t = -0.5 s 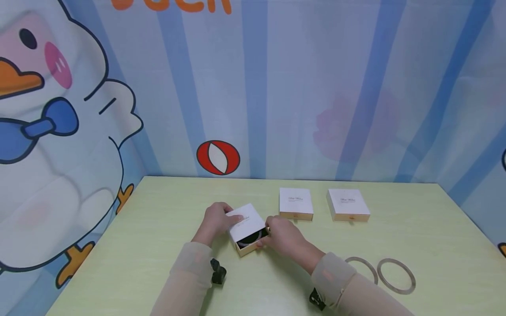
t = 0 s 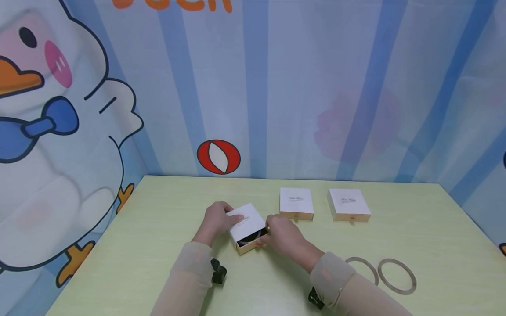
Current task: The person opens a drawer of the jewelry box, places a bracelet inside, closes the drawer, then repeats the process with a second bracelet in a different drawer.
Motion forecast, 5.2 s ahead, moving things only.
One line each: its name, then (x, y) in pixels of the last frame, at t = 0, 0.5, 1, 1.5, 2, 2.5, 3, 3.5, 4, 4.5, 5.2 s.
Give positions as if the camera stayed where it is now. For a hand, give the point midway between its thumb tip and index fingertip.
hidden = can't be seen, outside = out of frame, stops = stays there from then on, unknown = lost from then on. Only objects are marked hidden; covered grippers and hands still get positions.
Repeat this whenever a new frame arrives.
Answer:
white jewelry box with drawer: (247, 227) (247, 226) (247, 225) (246, 224) (246, 224) (246, 224) (247, 223) (246, 223) (245, 224) (245, 223) (246, 215)
left hand: (238, 211) (238, 211) (239, 211) (239, 211) (239, 211) (239, 211) (238, 210) (234, 212) (239, 219) (247, 228) (246, 221)
right hand: (261, 231) (261, 230) (260, 230) (259, 228) (259, 227) (259, 227) (260, 226) (262, 221) stops

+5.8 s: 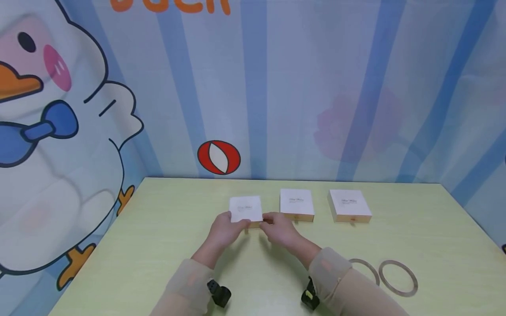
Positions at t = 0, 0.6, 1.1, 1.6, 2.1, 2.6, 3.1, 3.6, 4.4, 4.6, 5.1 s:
left hand: (245, 214) (243, 206) (241, 204) (244, 204) (245, 204) (255, 203) (265, 202) (273, 204) (279, 206) stops
right hand: (260, 215) (258, 212) (257, 211) (257, 211) (262, 208) (270, 205) (283, 200) (298, 198) (305, 203) stops

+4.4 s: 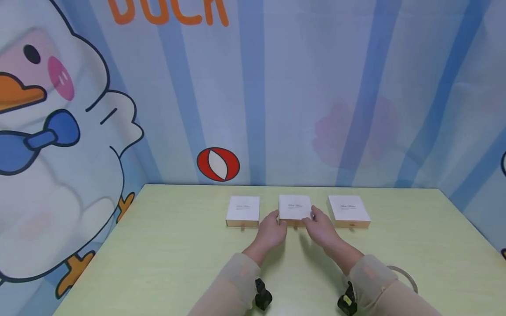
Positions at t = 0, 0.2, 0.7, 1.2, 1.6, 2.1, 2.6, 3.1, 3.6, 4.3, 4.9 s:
white jewelry box with drawer: (295, 210) (295, 210) (295, 212) (294, 216) (294, 219) (294, 224) (295, 227) stops
right hand: (304, 208) (304, 209) (304, 212) (304, 214) (305, 217) (306, 219) (307, 221) (310, 233) (302, 242) (302, 244) (303, 247)

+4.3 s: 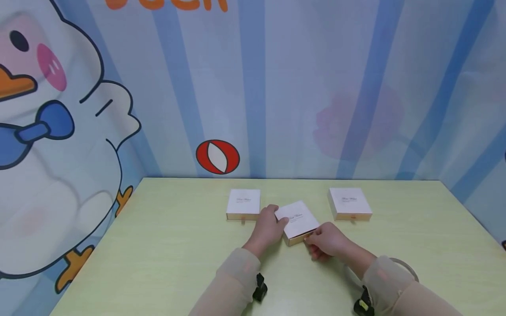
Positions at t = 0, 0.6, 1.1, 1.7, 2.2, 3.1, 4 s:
right hand: (303, 238) (304, 240) (305, 242) (307, 244) (308, 245) (310, 249) (312, 253)

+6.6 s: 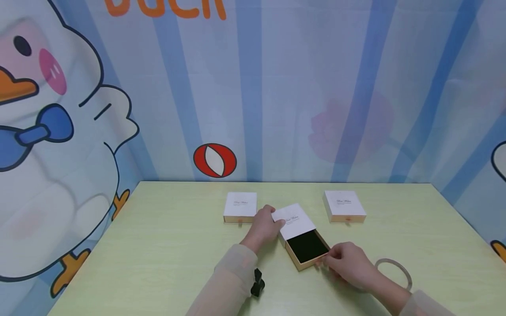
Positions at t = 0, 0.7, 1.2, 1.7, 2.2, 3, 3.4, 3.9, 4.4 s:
translucent bangle bracelet: (356, 276) (356, 276) (356, 276) (357, 275) (348, 275) (347, 273) (348, 271) (347, 270) (345, 266)
right hand: (318, 254) (329, 248) (334, 251) (339, 253) (340, 255) (341, 254) (342, 252) (342, 250) (340, 246)

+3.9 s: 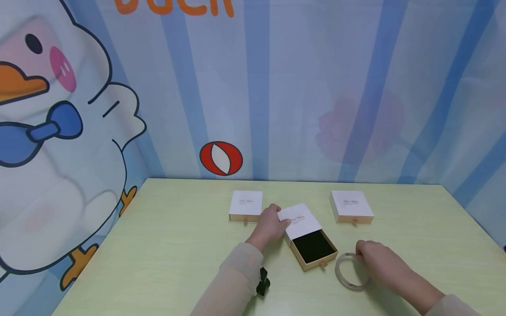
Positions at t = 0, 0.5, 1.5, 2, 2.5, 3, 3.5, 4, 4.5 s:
translucent bangle bracelet: (353, 271) (351, 267) (348, 261) (344, 259) (338, 257) (333, 255) (329, 253) (326, 251) (323, 250)
right hand: (349, 251) (346, 247) (342, 244) (339, 242) (335, 241) (332, 240) (331, 239) (328, 238) (326, 237)

